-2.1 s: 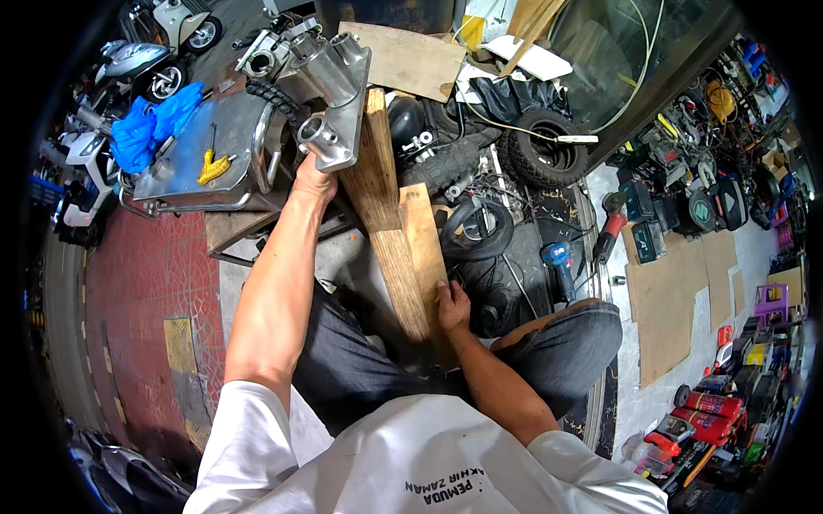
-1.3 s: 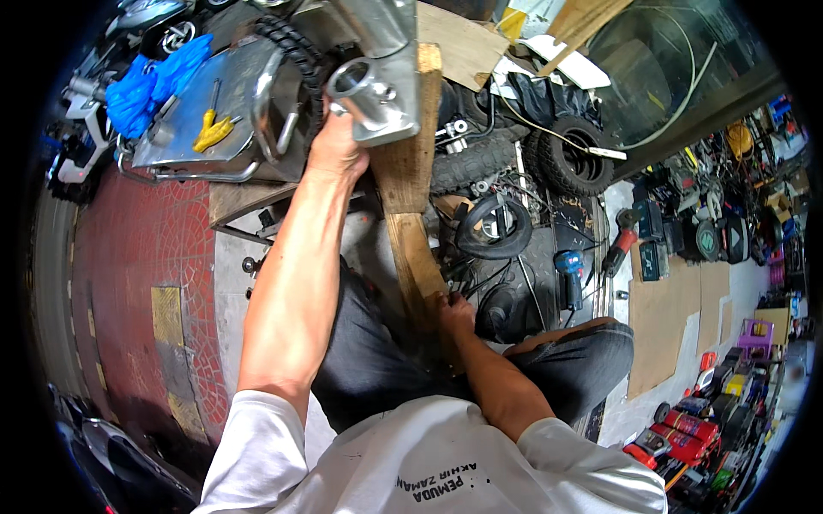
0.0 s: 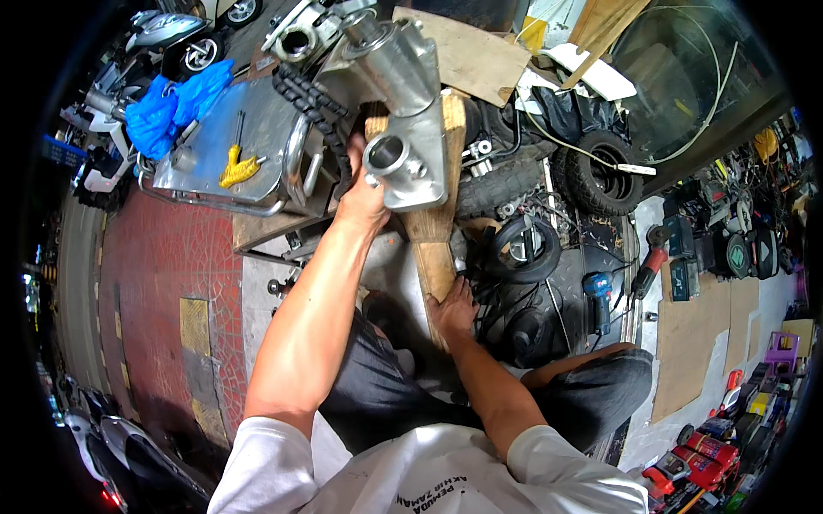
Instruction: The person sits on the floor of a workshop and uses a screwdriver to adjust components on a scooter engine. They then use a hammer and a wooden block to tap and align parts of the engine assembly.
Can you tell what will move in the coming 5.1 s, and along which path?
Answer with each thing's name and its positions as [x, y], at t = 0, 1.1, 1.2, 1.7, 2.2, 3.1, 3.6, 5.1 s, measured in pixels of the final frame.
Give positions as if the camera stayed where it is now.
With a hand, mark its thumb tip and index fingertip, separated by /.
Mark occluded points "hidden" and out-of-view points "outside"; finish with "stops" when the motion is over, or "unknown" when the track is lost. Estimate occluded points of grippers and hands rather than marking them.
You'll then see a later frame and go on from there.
short flat wooden plank: [438, 285] [435, 316] stops
thick wooden beam: [433, 212] [410, 205] [412, 209] [428, 197] stops
wooden-handled hammer: hidden hidden hidden hidden [557, 383] [609, 368] [644, 355] hidden
long steel screwdriver: [557, 312] [557, 312] [557, 312] [557, 312] [557, 312] hidden hidden outside
left hand: [390, 154]/[382, 138] [418, 135]/[419, 112] [416, 140]/[414, 114] [358, 140]/[363, 126] [372, 195]/[368, 178] [446, 293]/[429, 281] [619, 341]/[586, 315] unknown
right hand: [431, 297]/[464, 277] [432, 199]/[446, 171] [434, 202]/[446, 175] [685, 213]/[693, 192] [569, 399]/[575, 403] [561, 361]/[563, 360] [626, 360]/[631, 355] unknown

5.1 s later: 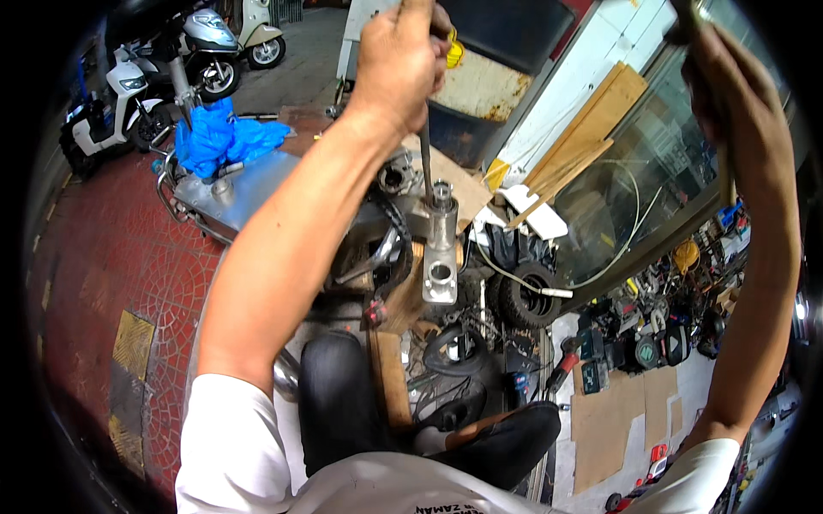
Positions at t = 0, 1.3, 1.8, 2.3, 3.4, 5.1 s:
wooden-handled hammer: [705, 84] [619, 38] hidden hidden hidden hidden
long steel screwdriver: [424, 135] [461, 123] [458, 133] [464, 127] [447, 122] [417, 122]
left hand: outside/[439, 26] outside outside/[499, 30] outside/[495, 42] outside/[478, 27] outside/[463, 39]
right hand: [696, 41]/[675, 46] [663, 16]/[674, 28] unknown

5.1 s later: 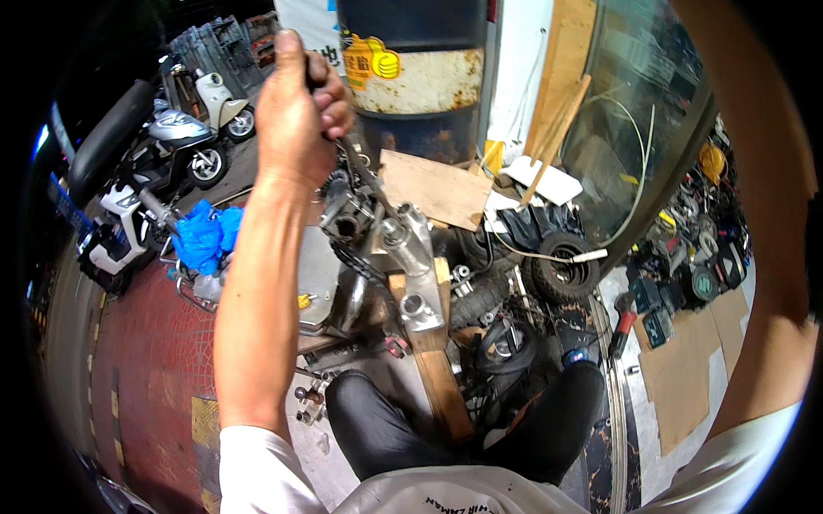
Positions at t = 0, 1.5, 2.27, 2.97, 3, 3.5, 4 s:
wooden-handled hammer: hidden [545, 304] [577, 300] [573, 307] [565, 307] [555, 287] hidden
long steel screwdriver: [356, 157] [315, 144] [288, 157] [374, 183] [363, 190] [366, 191] [366, 178]
left hand: [282, 34]/[315, 79] [237, 30]/[257, 65] [231, 6]/[270, 49] [236, 27]/[288, 64] [238, 23]/[292, 60] [266, 26]/[314, 64] [325, 18]/[354, 67]
right hand: outside [545, 297]/[535, 310] [582, 293]/[564, 303] [575, 288]/[557, 301] [573, 288]/[554, 301] [557, 282]/[547, 293] unknown

